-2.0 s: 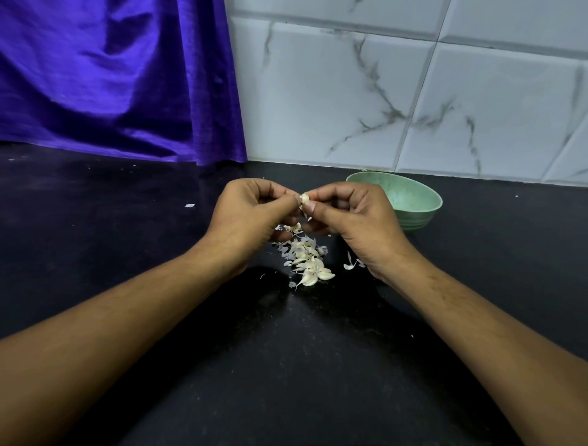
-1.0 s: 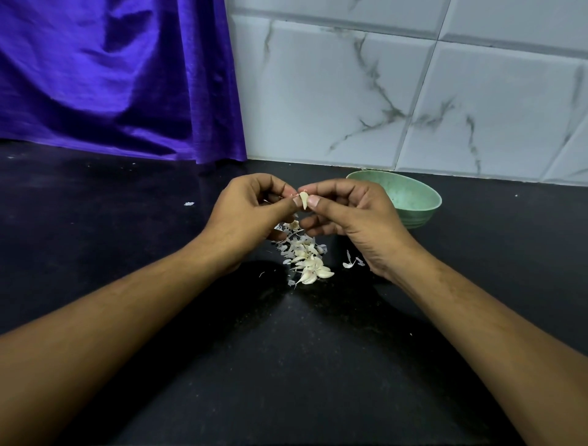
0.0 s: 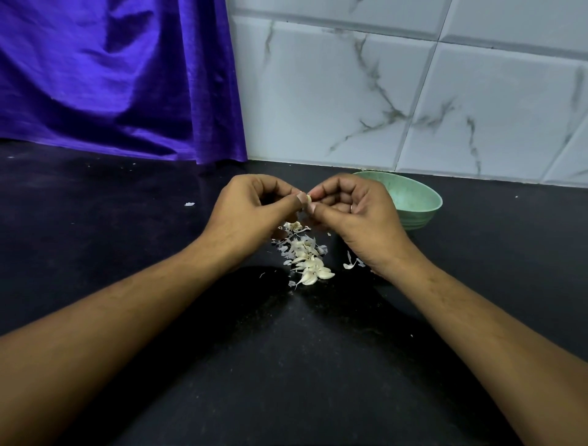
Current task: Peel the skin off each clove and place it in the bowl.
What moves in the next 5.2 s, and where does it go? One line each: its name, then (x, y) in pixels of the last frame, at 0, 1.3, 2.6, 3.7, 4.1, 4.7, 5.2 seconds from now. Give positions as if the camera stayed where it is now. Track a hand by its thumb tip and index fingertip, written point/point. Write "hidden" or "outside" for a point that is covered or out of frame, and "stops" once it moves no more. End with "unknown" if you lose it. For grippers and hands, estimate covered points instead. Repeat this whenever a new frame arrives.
small garlic clove: (308, 200) (312, 196) (311, 217) (322, 185) (332, 182) (322, 195) (323, 194)
left hand: (306, 196)/(306, 203) (306, 202)/(304, 203) (304, 214)/(299, 220) (306, 210)/(289, 210) (303, 191)/(296, 217) (304, 198)/(291, 215) (304, 200)/(291, 215)
right hand: (308, 208)/(312, 201) (315, 200)/(316, 193) (311, 224)/(311, 218) (327, 186)/(323, 189) (332, 184)/(338, 184) (324, 198)/(332, 198) (325, 196)/(328, 197)

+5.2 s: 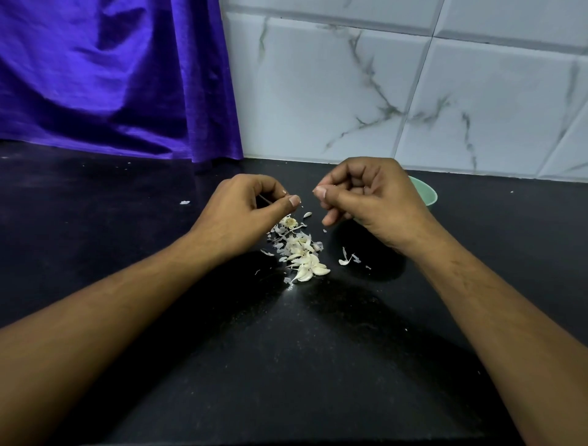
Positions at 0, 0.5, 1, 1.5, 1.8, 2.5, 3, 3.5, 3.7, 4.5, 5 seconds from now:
small garlic clove: (317, 190) (333, 186) (371, 176) hidden hidden hidden hidden hidden hidden hidden hidden
plump garlic clove: (321, 269) (321, 269) (321, 269) (321, 269) (320, 271) (311, 264) (311, 219) (304, 211) (305, 212) (297, 212) (295, 203)
left hand: (298, 197)/(286, 212) (299, 198)/(287, 212) (301, 198)/(293, 214) (307, 222)/(281, 225) (302, 200)/(274, 235) (307, 221)/(295, 232) (307, 215)/(303, 218) (298, 216)/(297, 221) (297, 215)/(298, 220) (292, 217)/(292, 223) (289, 208)/(294, 212)
right hand: (320, 192)/(323, 193) (323, 191)/(326, 186) (373, 176)/(369, 173) (319, 208)/(320, 208) (322, 281)/(321, 264) (312, 269)/(314, 262) (313, 225)/(312, 215) (306, 220)/(303, 212) (305, 218)/(305, 211) (301, 217)/(297, 211) (299, 207)/(297, 202)

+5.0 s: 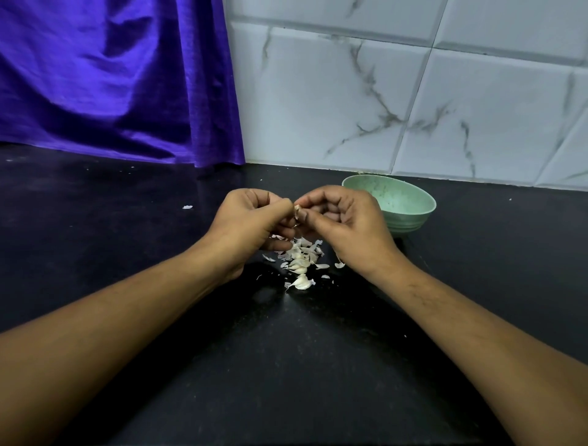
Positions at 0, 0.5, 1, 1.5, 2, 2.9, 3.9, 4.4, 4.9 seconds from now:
plump garlic clove: (297, 210) (313, 188) (307, 201) (305, 209) (294, 213) (305, 206) (297, 214) (298, 207) (313, 197)
left hand: (291, 214)/(295, 218) (285, 200)/(284, 218) (294, 214)/(287, 210) (296, 212)/(299, 218) (289, 215)/(297, 221) (300, 200)/(295, 215) (295, 215)/(294, 224) (295, 209)/(293, 216) (291, 197)/(290, 217)
right hand: (301, 213)/(299, 208) (316, 193)/(307, 185) (310, 206)/(307, 196) (307, 214)/(305, 206) (300, 216)/(297, 208) (305, 214)/(301, 204) (303, 216)/(290, 207) (303, 208)/(291, 197) (310, 204)/(313, 194)

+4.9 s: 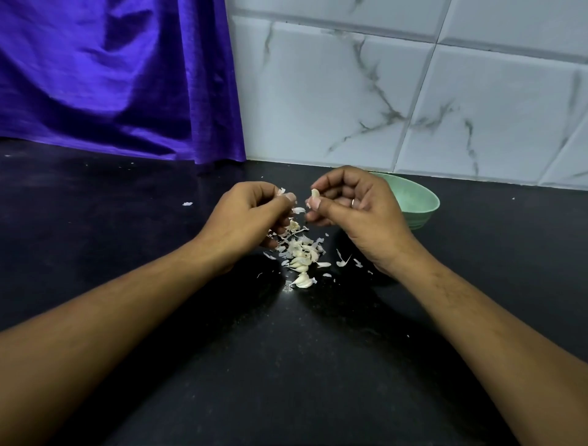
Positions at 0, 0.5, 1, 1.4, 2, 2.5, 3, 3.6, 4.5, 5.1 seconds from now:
plump garlic clove: (315, 194) (310, 200) (304, 206) (299, 215) (314, 185) (314, 193) (308, 204) (303, 216) (319, 193) (306, 203)
left hand: (293, 194)/(291, 215) (303, 214)/(290, 209) (304, 206)/(302, 215) (294, 216)/(295, 223) (291, 210)/(295, 224) (308, 207)/(290, 214) (304, 204)/(300, 213) (300, 213)/(294, 218) (302, 212)/(280, 220) (304, 204)/(300, 207)
right hand: (312, 202)/(315, 191) (309, 207)/(308, 196) (310, 211)/(304, 201) (306, 217)/(297, 208) (316, 191)/(309, 182) (313, 201)/(313, 190) (308, 213)/(309, 201) (304, 219)/(301, 212) (317, 196)/(319, 187) (311, 205)/(313, 200)

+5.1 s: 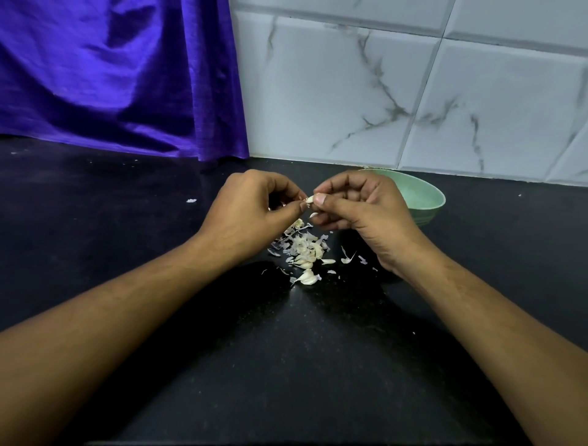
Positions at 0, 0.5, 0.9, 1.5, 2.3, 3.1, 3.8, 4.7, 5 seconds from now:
plump garlic clove: (311, 200) (305, 208) (312, 185) (314, 197) (316, 192) (318, 196) (315, 198) (311, 202) (309, 200)
left hand: (308, 201)/(304, 203) (296, 210)/(291, 218) (294, 207)/(294, 219) (309, 209)/(297, 207) (297, 203)/(295, 218) (312, 193)/(299, 216) (309, 203)/(307, 208) (305, 203)/(303, 212) (306, 204)/(302, 213)
right hand: (316, 202)/(318, 196) (306, 215)/(305, 208) (316, 195)/(312, 188) (317, 201)/(318, 194) (320, 194)/(324, 188) (317, 202)/(317, 192) (315, 205)/(316, 195) (311, 208)/(312, 199) (309, 207)/(311, 198)

